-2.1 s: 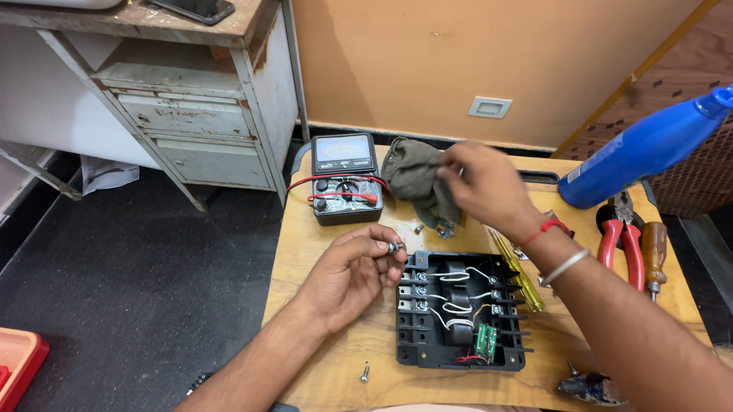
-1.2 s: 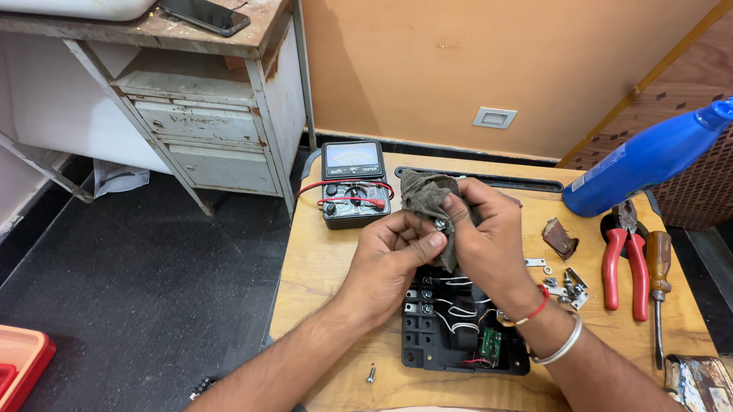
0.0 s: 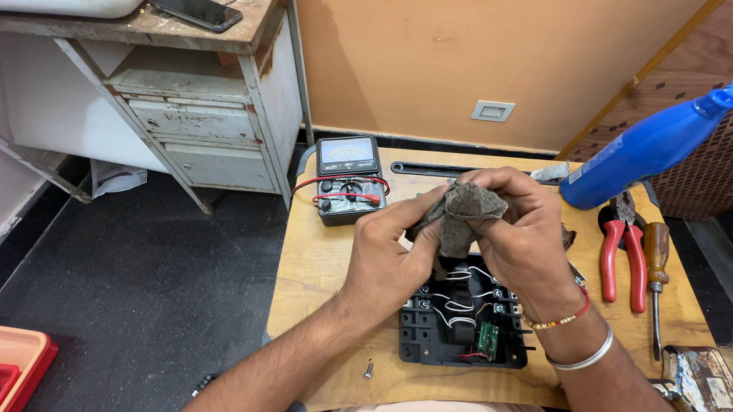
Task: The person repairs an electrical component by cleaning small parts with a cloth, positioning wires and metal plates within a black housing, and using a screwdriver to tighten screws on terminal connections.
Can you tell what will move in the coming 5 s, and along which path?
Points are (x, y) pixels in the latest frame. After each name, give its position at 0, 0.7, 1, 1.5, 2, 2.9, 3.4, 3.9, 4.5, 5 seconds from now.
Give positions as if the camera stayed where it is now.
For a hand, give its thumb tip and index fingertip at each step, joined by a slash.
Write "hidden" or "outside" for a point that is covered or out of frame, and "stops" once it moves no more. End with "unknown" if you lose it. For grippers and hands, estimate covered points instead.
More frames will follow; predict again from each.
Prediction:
grey-green cloth rag: (462, 215) (448, 259) (436, 241) (448, 272) (454, 281) (448, 287) (449, 301) (441, 317) (443, 307) (440, 283)
left hand: (443, 222)/(445, 188) (436, 231)/(430, 220) (431, 247)/(416, 232) (442, 264)/(434, 229) (457, 270)/(438, 247) (443, 272)/(435, 245) (448, 283)/(436, 262) (442, 292)/(431, 268) (449, 293)/(438, 271) (431, 266)/(428, 252)
right hand: (467, 206)/(473, 188) (449, 233)/(460, 233) (437, 252)/(434, 230) (458, 236)/(436, 230) (475, 220)/(441, 235) (472, 235)/(436, 254) (471, 240)/(430, 259) (472, 245)/(427, 265) (471, 249)/(441, 247) (453, 258)/(449, 245)

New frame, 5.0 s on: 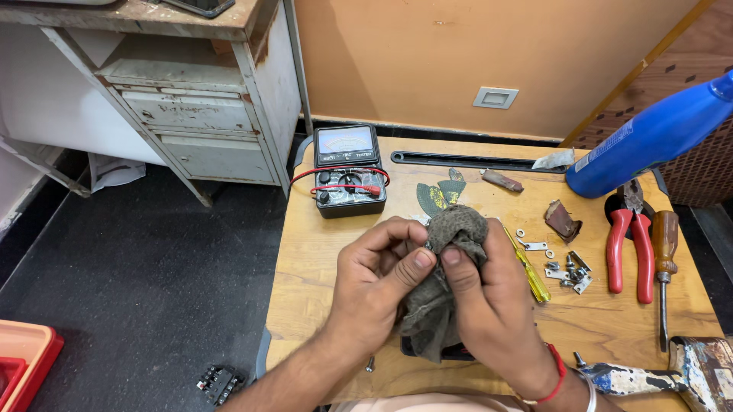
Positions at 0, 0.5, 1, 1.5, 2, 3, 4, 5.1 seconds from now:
grey-green cloth rag: (440, 275) (454, 271) (553, 70) (439, 173) (445, 168) stops
small silver terminal screw with washer: (445, 273) (438, 275) (407, 234) (376, 253) (406, 280) (428, 288) (436, 274) (414, 291)
left hand: (430, 258)/(427, 243) (436, 283)/(434, 265) (395, 244)/(402, 231) (377, 268)/(376, 245) (399, 295)/(402, 270) (403, 298)/(404, 285) (401, 291)/(403, 283) (401, 293)/(404, 296)
right hand: (453, 250)/(449, 236) (474, 206)/(453, 202) (557, 72)/(623, 31) (455, 189)/(420, 179) (421, 293)/(413, 271) (442, 284)/(430, 268) (443, 279)/(435, 269) (431, 300)/(427, 280)

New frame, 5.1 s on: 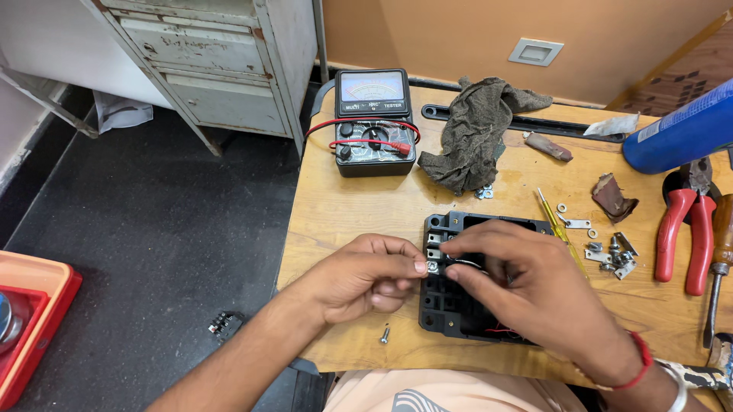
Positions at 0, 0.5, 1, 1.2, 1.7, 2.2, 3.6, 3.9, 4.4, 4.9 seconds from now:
right hand: (452, 278)/(448, 256) (461, 289)/(451, 267) (458, 283)/(448, 271) (457, 281)/(446, 269) (454, 285)/(440, 266) (470, 274)/(445, 255) (477, 279)/(433, 266) (479, 283)/(428, 265) (481, 280)/(438, 265) (582, 250)/(572, 232)

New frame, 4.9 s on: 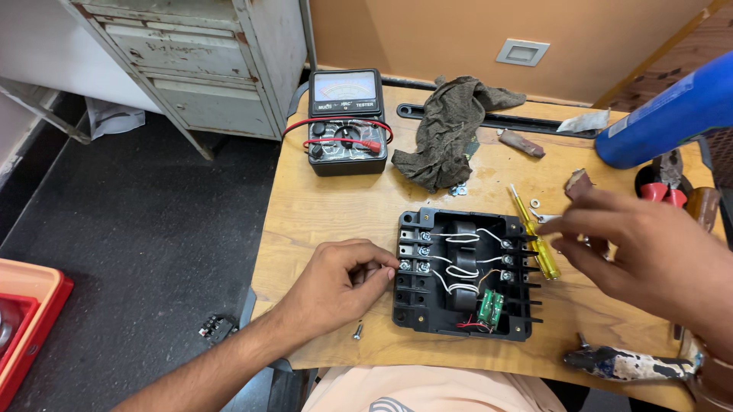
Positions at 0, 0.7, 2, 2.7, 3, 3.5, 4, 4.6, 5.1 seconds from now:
yellow tester screwdriver: (536, 238) (566, 234) (430, 273) (418, 269) (409, 271) (398, 277) (405, 277) (399, 280) (323, 289)
right hand: (554, 249)/(545, 231) (573, 261)/(588, 234) (512, 277)/(507, 241) (509, 271)/(510, 243) (503, 274)/(503, 246) (489, 277)/(491, 252) (500, 275)/(503, 250) (489, 279)/(495, 251) (449, 271)/(451, 256)

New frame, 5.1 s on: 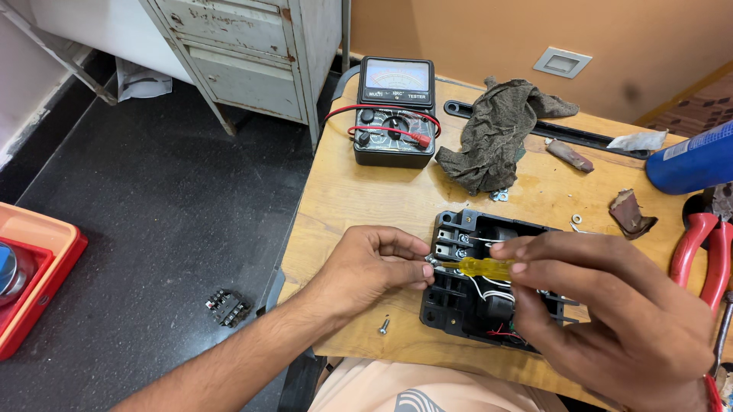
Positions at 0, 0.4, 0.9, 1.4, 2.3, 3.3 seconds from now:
yellow tester screwdriver: (481, 268) (454, 267) (462, 267) (459, 265) (464, 270) (467, 262)
right hand: (513, 271)/(524, 256) (482, 275)/(485, 258) (485, 277)/(495, 274) (483, 283)/(490, 268) (496, 295)/(495, 277) (500, 273)/(498, 257)

